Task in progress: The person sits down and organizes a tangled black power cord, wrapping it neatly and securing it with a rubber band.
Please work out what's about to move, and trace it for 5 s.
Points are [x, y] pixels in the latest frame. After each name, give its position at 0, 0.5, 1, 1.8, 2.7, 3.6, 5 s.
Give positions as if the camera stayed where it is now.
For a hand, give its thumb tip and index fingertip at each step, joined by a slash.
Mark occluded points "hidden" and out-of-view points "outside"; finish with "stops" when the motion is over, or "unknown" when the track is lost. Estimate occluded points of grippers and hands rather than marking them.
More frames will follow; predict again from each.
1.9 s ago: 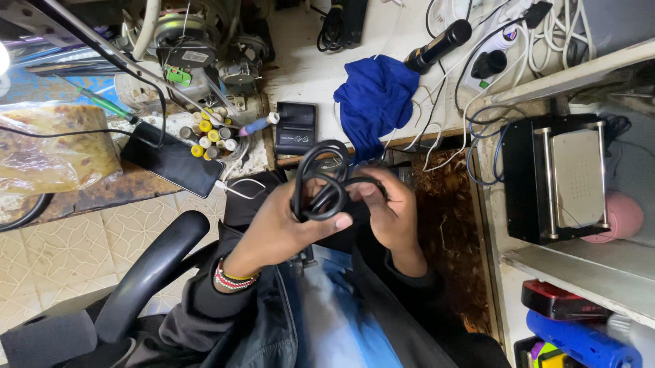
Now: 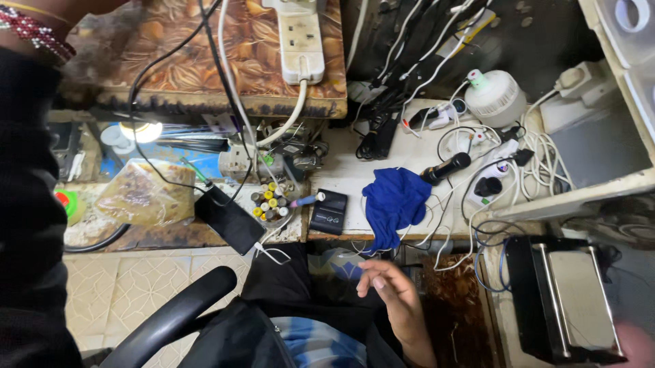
black power adapter with bundled cable: [378, 134] [378, 134] [386, 133] [394, 233] [387, 251] [400, 245] [401, 249]
right hand: [377, 284]/[361, 272] [364, 255]/[354, 246] [379, 145]/[391, 142] [375, 270]/[402, 241] [378, 282]/[382, 272] [391, 277]/[386, 271] [396, 282]/[395, 280]

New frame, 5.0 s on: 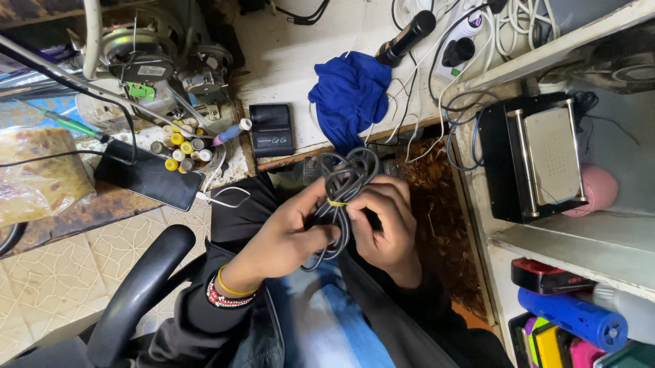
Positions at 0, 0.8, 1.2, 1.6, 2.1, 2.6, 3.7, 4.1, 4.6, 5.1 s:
black power adapter with bundled cable: [341, 196] [343, 178] [344, 179] [340, 186] [326, 196] [312, 197] [303, 196] [323, 206] [292, 173] [259, 182]
yellow rubber band: [336, 203] [337, 199] [337, 196] [338, 194] [335, 207] [321, 219] [308, 188] [324, 198] [344, 220] [261, 168]
left hand: [339, 237]/[349, 176] [345, 227]/[334, 164] [340, 232]/[336, 161] [326, 215]/[341, 152] [335, 228]/[353, 196] [313, 166]/[323, 187] [306, 158]/[368, 183] [322, 176]/[371, 180] [286, 154]/[319, 142] [236, 144]/[297, 153]
right hand: [356, 211]/[355, 209] [344, 206]/[344, 202] [347, 197]/[345, 204] [366, 213]/[357, 212] [363, 244]/[368, 228] [355, 275]/[346, 271] [341, 216]/[333, 198] [344, 213]/[343, 203] [410, 272]/[395, 278] [380, 247]/[371, 244]

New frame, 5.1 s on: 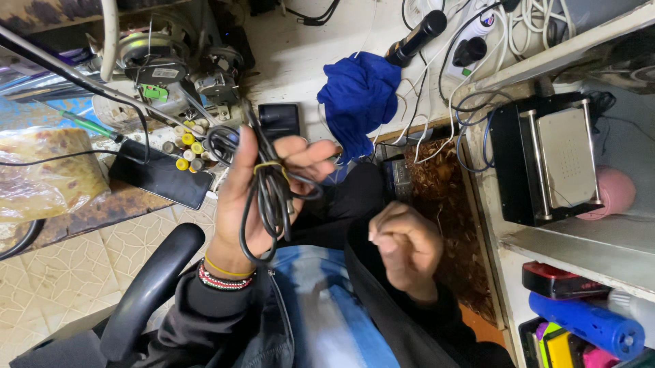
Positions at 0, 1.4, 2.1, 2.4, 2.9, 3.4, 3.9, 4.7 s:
black power adapter with bundled cable: [266, 179] [315, 193] [263, 188] [271, 192] [282, 172] [292, 179] [269, 173] [246, 171]
yellow rubber band: [268, 166] [329, 191] [321, 207] [306, 204] [335, 212] [373, 208] [351, 214] [380, 187]
left hand: [243, 142]/[303, 151] [307, 184]/[355, 157] [251, 148]/[301, 177] [278, 153]/[316, 187] [280, 148]/[309, 147] [303, 171]/[325, 174] [270, 153]/[287, 149] [228, 146]/[262, 158]
right hand: [386, 245]/[378, 242] [348, 206]/[346, 200] [426, 250]/[408, 267] [341, 261]/[328, 243] [341, 277]/[366, 283] [472, 224]/[453, 219] [373, 267]/[405, 284] [338, 217]/[374, 172]

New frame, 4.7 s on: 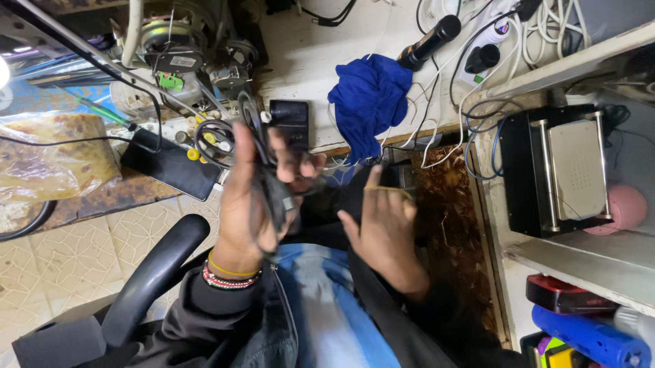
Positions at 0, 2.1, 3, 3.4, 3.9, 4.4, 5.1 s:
black power adapter with bundled cable: [260, 164] [254, 248] [265, 260] [284, 248] [305, 189] [302, 201] [342, 200]
blue cloth: [370, 100] [370, 100] [370, 100] [370, 100] [370, 100] [362, 102] [376, 146]
left hand: [243, 139]/[276, 151] [287, 263]/[300, 249] [296, 286]/[304, 268] [300, 292]/[305, 273] [335, 205]/[312, 170] [295, 200]/[308, 194] [349, 211]/[357, 190]
right hand: [346, 217]/[383, 173] outside unknown

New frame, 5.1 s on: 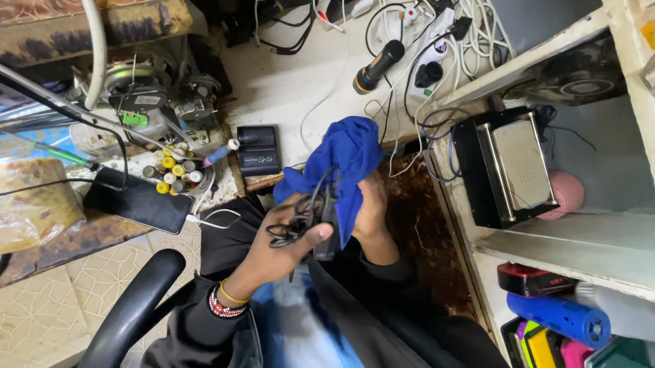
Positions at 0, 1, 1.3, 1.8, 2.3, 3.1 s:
black power adapter with bundled cable: [315, 218] [300, 200] [311, 200] [297, 215] [277, 199] [303, 201]
blue cloth: [343, 164] [333, 194] [344, 192] [339, 209] [309, 228] [332, 225]
left hand: [323, 228]/[328, 206] [311, 206]/[312, 175] [323, 217]/[318, 188] [331, 217]/[325, 239] [293, 167]/[309, 172] [307, 205]/[305, 181]
right hand: [360, 182]/[351, 170] [323, 201]/[331, 171] [334, 201]/[339, 195] [323, 219]/[321, 202] [296, 265]/[289, 199] [332, 245]/[339, 213]

